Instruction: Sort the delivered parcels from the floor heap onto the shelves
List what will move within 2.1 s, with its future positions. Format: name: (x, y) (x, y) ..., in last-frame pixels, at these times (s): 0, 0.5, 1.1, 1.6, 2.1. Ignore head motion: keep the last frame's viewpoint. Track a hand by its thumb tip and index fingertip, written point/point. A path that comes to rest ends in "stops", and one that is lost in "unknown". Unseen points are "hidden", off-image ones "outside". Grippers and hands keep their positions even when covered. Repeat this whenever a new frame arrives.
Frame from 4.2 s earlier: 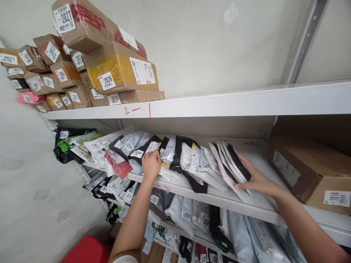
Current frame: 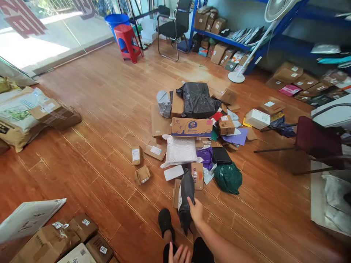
black plastic parcel with white label: (186, 199) (174, 233) (205, 215) (213, 195) (218, 201)
pale grey poly mailer: (209, 174) (209, 174) (209, 174) (209, 174) (220, 184)
left hand: (173, 235)/(177, 233) (174, 240)/(180, 239) (206, 216)/(207, 218) (208, 176)/(202, 175) (222, 192)/(223, 194)
right hand: (188, 196)/(189, 204) (205, 238)/(213, 262) (219, 178)/(219, 178) (227, 171)/(225, 172) (223, 171)/(221, 178)

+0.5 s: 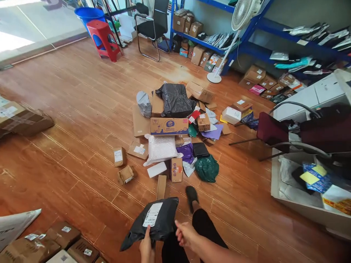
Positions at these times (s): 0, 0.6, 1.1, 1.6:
black plastic parcel with white label: (152, 221) (184, 204) (194, 186) (196, 190)
pale grey poly mailer: (189, 168) (189, 168) (189, 168) (199, 176)
left hand: (148, 225)/(155, 224) (184, 204)/(185, 205) (189, 170)/(184, 170) (199, 182)/(201, 183)
right hand: (173, 218)/(178, 234) (197, 170)/(197, 170) (205, 163)/(204, 165) (201, 163)/(200, 170)

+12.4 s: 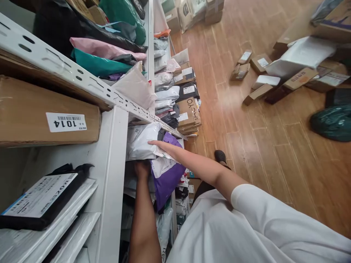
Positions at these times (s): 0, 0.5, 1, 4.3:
purple poly mailer: (166, 172) (164, 175) (172, 167) outside
right hand: (148, 142)/(148, 150) (148, 142)/(146, 149) (152, 143)/(161, 138) outside/(227, 7)

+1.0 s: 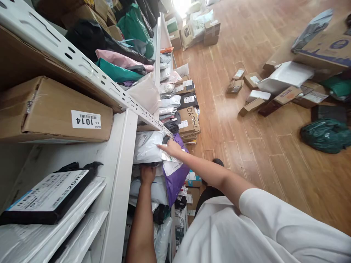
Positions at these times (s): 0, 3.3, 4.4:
purple poly mailer: (175, 170) (217, 26) outside
small white labelled packet: hidden (235, 36) outside
left hand: (155, 166)/(156, 167) (204, 31)/(207, 43) outside
right hand: (156, 146)/(164, 142) (229, 26)/(225, 34) outside

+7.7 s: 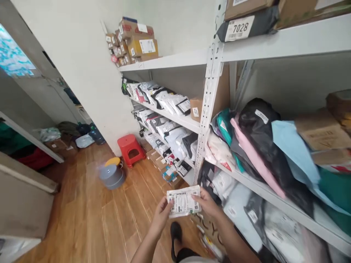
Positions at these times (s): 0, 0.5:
small white labelled packet: (184, 202) (170, 140)
left hand: (174, 199)/(175, 199) (169, 131)/(170, 133)
right hand: (192, 195)/(190, 191) (173, 149)/(166, 139)

